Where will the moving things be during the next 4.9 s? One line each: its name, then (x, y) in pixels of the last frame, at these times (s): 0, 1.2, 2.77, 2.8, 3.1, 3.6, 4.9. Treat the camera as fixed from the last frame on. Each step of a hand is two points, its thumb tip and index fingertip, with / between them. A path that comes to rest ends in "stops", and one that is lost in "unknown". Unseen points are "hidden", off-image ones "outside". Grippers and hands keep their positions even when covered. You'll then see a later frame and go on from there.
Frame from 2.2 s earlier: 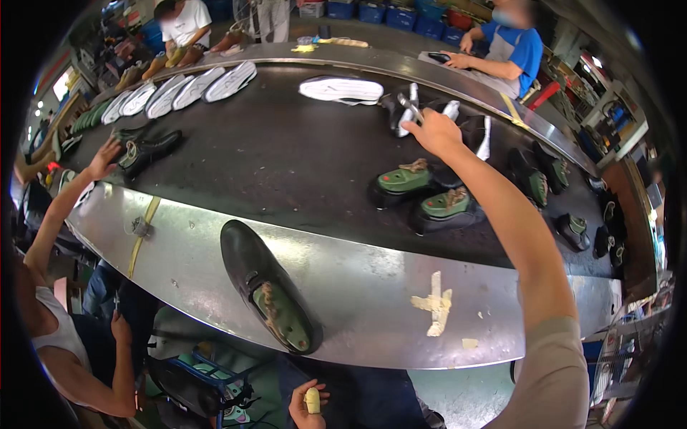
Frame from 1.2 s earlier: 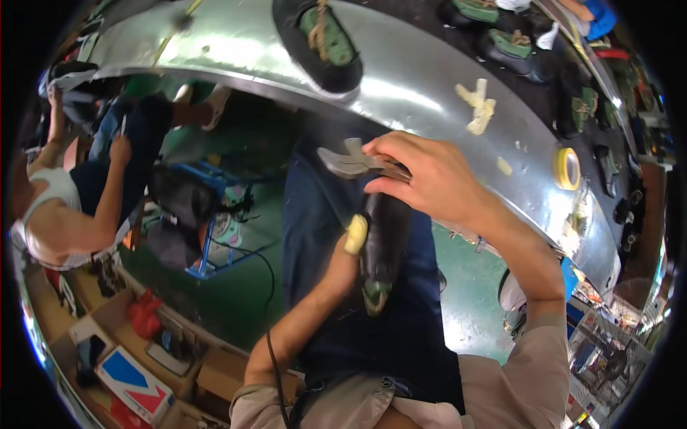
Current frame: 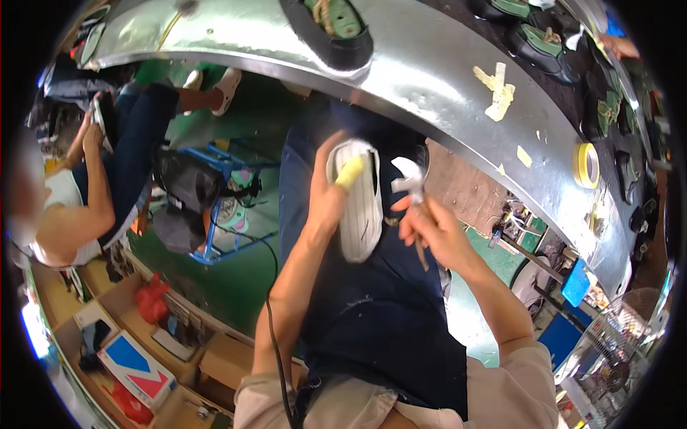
metal lasting pliers: (414, 191) (384, 198) (385, 217) (384, 217) (396, 209) (379, 248) (394, 238)
black shoe with white underside on green last: (357, 201) (366, 213) (376, 220) (374, 220) (372, 217) (367, 216) (378, 212)
left hand: (356, 160)/(342, 132) (357, 177)/(354, 142) (350, 197)/(342, 168) (351, 202)/(343, 171) (364, 211)/(339, 163) (366, 215)/(336, 164) (339, 194)/(353, 178)
right hand: (411, 206)/(398, 205) (381, 207)/(390, 210) (390, 230)/(404, 223) (389, 231)/(402, 225) (393, 231)/(398, 233) (388, 267)/(402, 255) (402, 243)/(391, 244)

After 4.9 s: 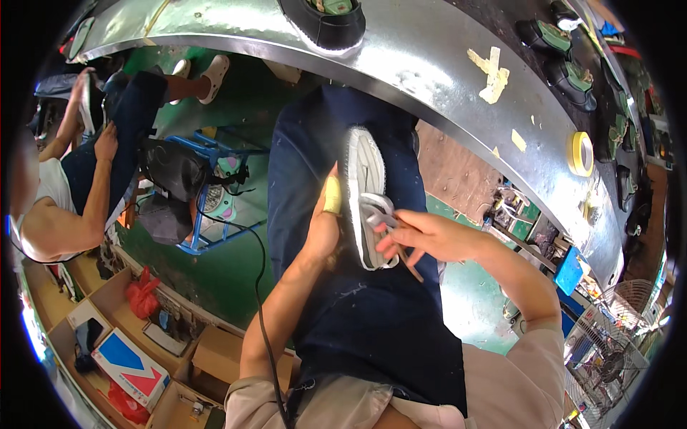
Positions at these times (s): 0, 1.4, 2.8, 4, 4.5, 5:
metal lasting pliers: (384, 223) (382, 234) (400, 167) hidden outside outside
black shoe with white underside on green last: (367, 197) (350, 191) (345, 194) (527, 34) hidden hidden
left hand: (328, 179)/(342, 163) (359, 216)/(317, 169) (336, 167)/(330, 155) (359, 143)/(365, 121) (433, 93)/(441, 74) (441, 82)/(444, 67)
right hand: (393, 228)/(381, 230) (395, 256)/(408, 250) (395, 182)/(400, 189) (544, 36)/(527, 51) outside outside

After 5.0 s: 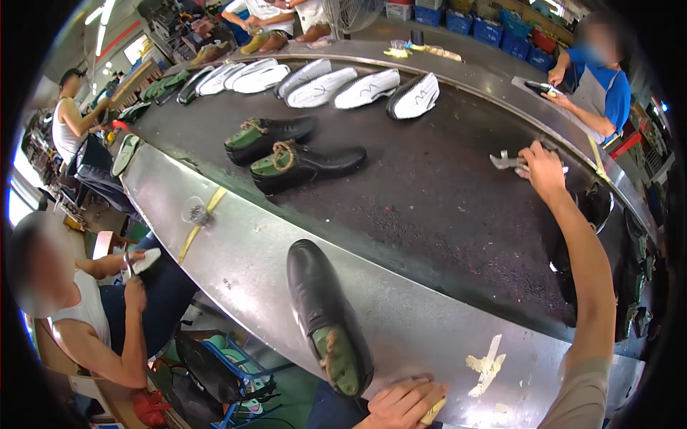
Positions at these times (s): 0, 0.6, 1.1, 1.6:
metal lasting pliers: (511, 163) outside outside (426, 428)
black shoe with white underside on green last: (540, 159) outside outside (358, 425)
left hand: (439, 395)/(443, 386) outside (343, 425)/(349, 412) (317, 416)/(341, 408)
right hand: (523, 173)/(523, 157) outside outside outside

